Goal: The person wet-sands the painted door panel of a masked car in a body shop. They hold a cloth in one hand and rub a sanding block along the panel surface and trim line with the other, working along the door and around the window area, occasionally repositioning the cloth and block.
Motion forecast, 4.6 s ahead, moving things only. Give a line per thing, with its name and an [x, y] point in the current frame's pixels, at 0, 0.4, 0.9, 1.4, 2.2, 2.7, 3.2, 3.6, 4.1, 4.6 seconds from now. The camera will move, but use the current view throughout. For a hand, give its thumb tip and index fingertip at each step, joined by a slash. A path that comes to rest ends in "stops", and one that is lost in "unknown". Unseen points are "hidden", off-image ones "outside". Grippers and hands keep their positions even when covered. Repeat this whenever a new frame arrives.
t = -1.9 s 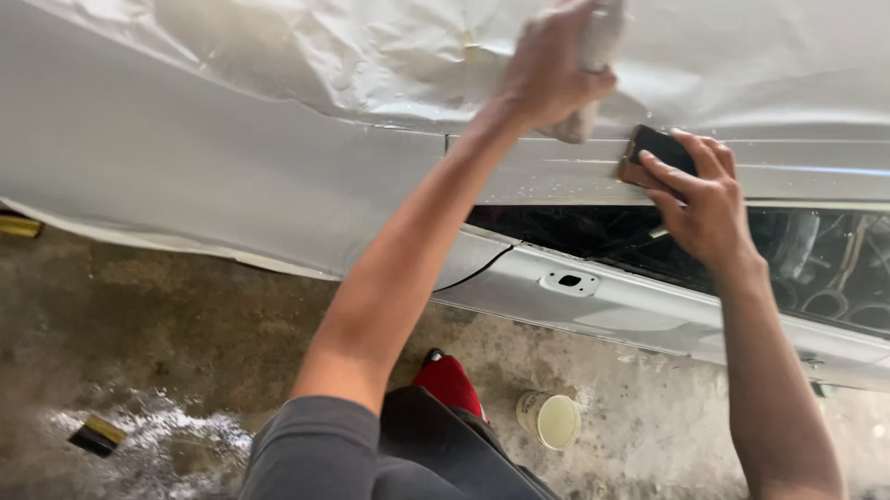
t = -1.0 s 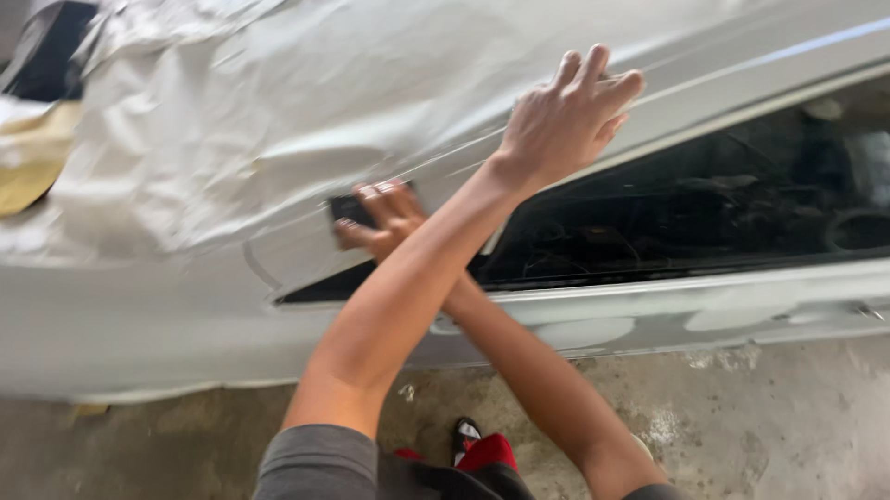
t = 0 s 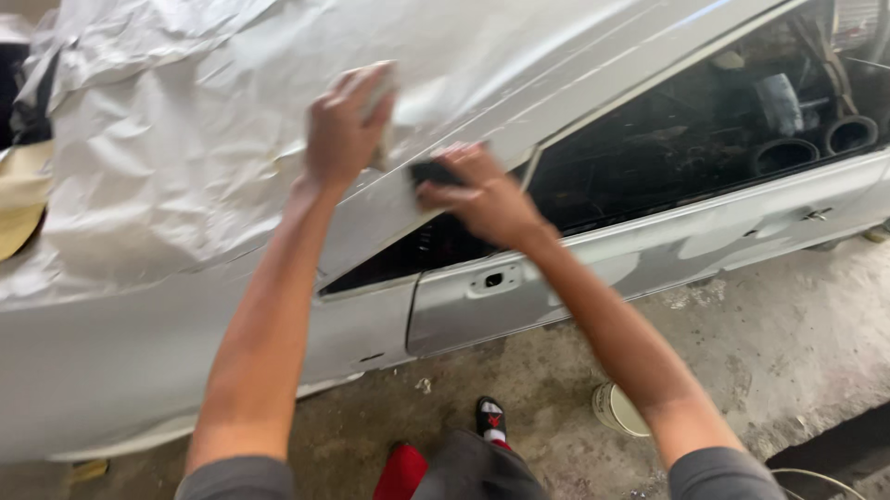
wet off-white cloth: [381, 122] [268, 248] [262, 244] [262, 242] [270, 239] [268, 232] [272, 226] [271, 227] [271, 234] [275, 235]
black sanding block: [438, 176] [320, 247] [347, 251] [364, 241] [366, 211] [401, 222] [408, 216] [396, 221] [392, 226] [420, 214]
left hand: [396, 92]/[388, 62] [263, 233]/[246, 213] [255, 237]/[239, 219] [255, 235]/[237, 218] [269, 233]/[245, 216] [272, 229]/[243, 214] [277, 225]/[244, 212] [279, 226]/[243, 211] [277, 231]/[247, 215] [276, 230]/[252, 214]
right hand: [450, 199]/[428, 193] [332, 260]/[311, 260] [375, 260]/[335, 270] [394, 254]/[359, 261] [393, 224]/[366, 227] [425, 242]/[391, 248] [424, 232]/[391, 239] [415, 240]/[387, 242] [426, 241]/[389, 246] [433, 231]/[400, 239]

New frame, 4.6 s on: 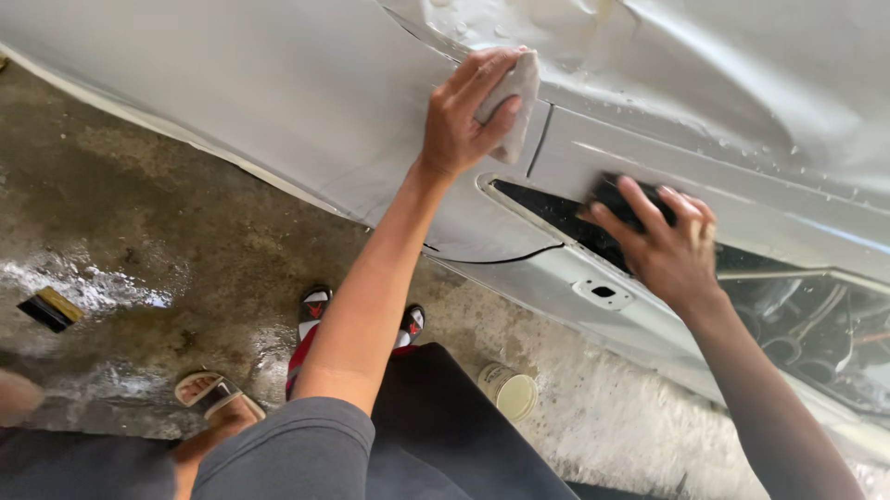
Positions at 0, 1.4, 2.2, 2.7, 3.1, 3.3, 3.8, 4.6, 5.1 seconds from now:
wet off-white cloth: [512, 100] [503, 97] [501, 104] [511, 102] [512, 106] [515, 106] [509, 107] [502, 105] [492, 109]
black sanding block: [623, 206] [622, 192] [811, 250] [749, 236] [575, 174] [762, 229] [667, 171] [576, 164] [550, 139]
left hand: [518, 95]/[517, 52] [503, 84]/[489, 43] [492, 85]/[479, 59] [509, 96]/[500, 53] [518, 105]/[512, 61] [524, 111]/[515, 63] [521, 111]/[513, 62] [510, 115]/[504, 65] [502, 112]/[492, 60]
right hand: [612, 228]/[582, 207] [630, 224]/[598, 211] [782, 264]/[769, 247] [732, 256]/[710, 236] [589, 216]/[566, 200] [731, 254]/[727, 231] [649, 198]/[635, 173] [567, 199]/[551, 182] [529, 167]/[534, 131]

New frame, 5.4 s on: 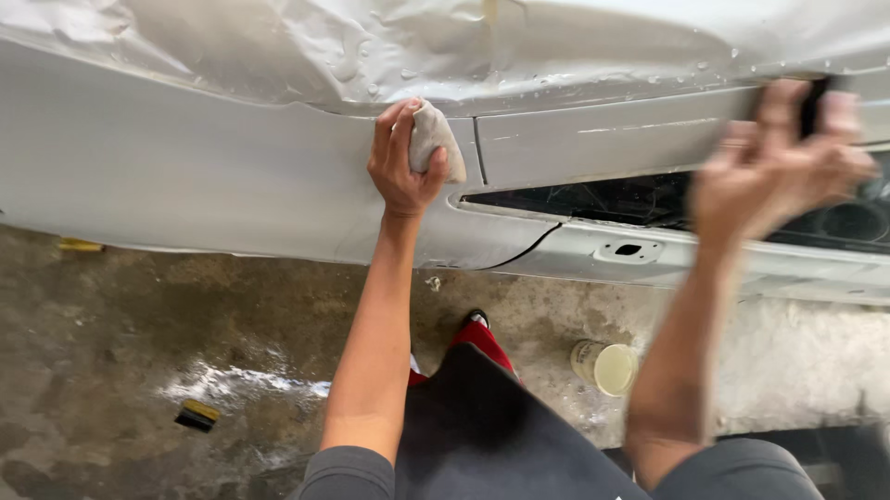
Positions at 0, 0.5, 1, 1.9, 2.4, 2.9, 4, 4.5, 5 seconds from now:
wet off-white cloth: [432, 139] [420, 137] [433, 132] [442, 128] [438, 125] [440, 125] [451, 130] stops
black sanding block: [795, 111] [821, 94] [798, 107] [554, 150] [569, 152] [608, 159] [550, 181] stops
left hand: [440, 142]/[412, 103] [426, 143]/[395, 99] [445, 131]/[430, 89] [449, 137]/[458, 91] [444, 134]/[454, 88] [447, 136]/[456, 89] [458, 144]/[464, 93] stops
right hand: [747, 118]/[789, 66] [794, 115]/[802, 100] [753, 116]/[845, 74] [551, 131]/[594, 141] [573, 143]/[611, 134] [594, 146]/[633, 155] [556, 165]/[588, 180] [555, 174]/[584, 190] [580, 167]/[608, 180]

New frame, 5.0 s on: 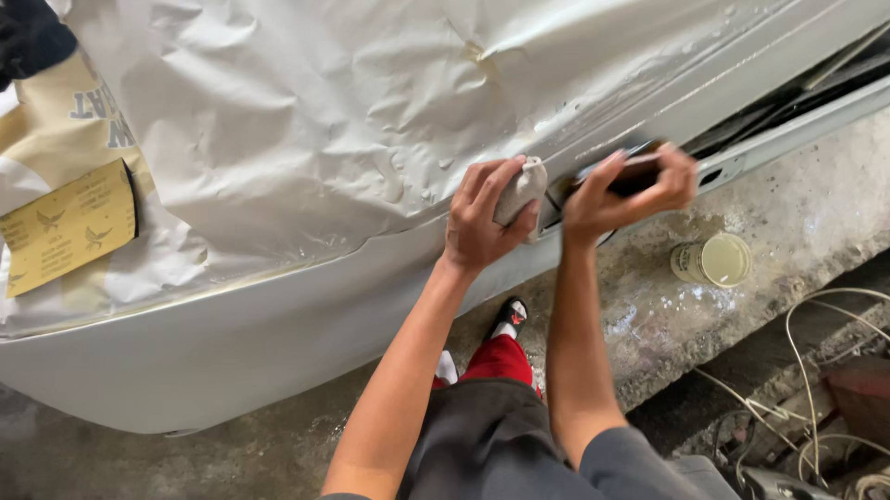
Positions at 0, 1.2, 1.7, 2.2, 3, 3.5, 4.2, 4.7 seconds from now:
wet off-white cloth: [523, 193] [518, 194] [520, 192] [520, 194] [524, 197] [527, 198] [537, 195] [541, 194]
black sanding block: [623, 174] [758, 83] [814, 45] [823, 32] [764, 69] [726, 99] outside outside
left hand: [531, 199]/[519, 157] [528, 198]/[516, 158] [528, 196]/[516, 156] [527, 197]/[516, 157] [533, 200]/[522, 160] [538, 205]/[526, 163] [548, 200]/[535, 161] [551, 197]/[537, 157]
right hand: [645, 147]/[683, 146] [751, 66]/[800, 62] [818, 23]/[867, 15] outside [777, 42]/[814, 29] [739, 74]/[767, 52] outside outside

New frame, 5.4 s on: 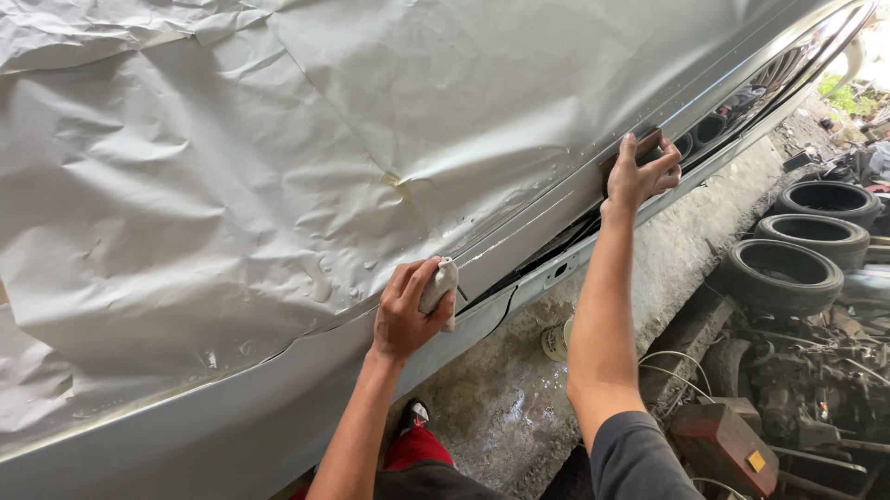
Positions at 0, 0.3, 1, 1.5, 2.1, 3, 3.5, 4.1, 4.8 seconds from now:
wet off-white cloth: [441, 287] [437, 290] [440, 290] [440, 289] [432, 285] [426, 265] [622, 139] [570, 132] [389, 335]
black sanding block: [640, 156] [530, 235] [493, 262] [473, 268] [477, 268] [502, 249] [592, 194] [654, 139] [607, 157]
left hand: [450, 290]/[436, 257] [444, 294]/[434, 260] [447, 292]/[435, 261] [446, 289]/[432, 258] [437, 284]/[421, 255] [434, 256]/[415, 224] [637, 138]/[623, 126] [590, 131]/[575, 112] [405, 306]/[372, 300]
right hand: [631, 133]/[661, 140] [518, 229]/[547, 219] [499, 263]/[530, 227] [495, 261]/[496, 230] [478, 297]/[470, 278] [520, 273]/[503, 274] [588, 214]/[570, 210] [634, 174]/[624, 167] [592, 190]/[583, 186]

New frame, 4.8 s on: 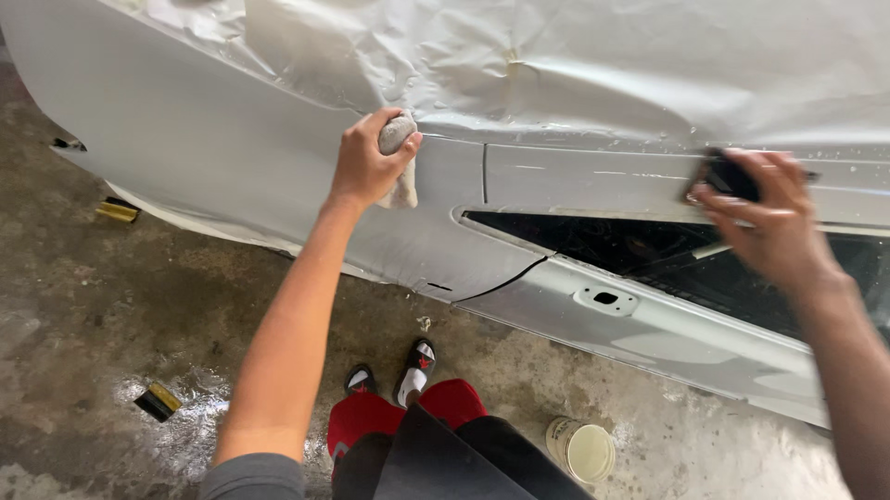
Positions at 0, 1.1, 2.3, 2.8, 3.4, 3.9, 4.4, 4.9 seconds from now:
wet off-white cloth: [398, 150] [436, 157] stops
black sanding block: [727, 182] [534, 189] [533, 199] [533, 186] [550, 163] [528, 147] [525, 160] [525, 164]
left hand: [425, 135]/[409, 116] [448, 150]/[430, 131] stops
right hand: [687, 214]/[675, 193] [570, 218]/[531, 207] [550, 216]/[519, 205] [550, 212]/[515, 203] [554, 206]/[525, 196] [540, 194]/[512, 180] [529, 187]/[501, 173] [533, 188]/[504, 174]

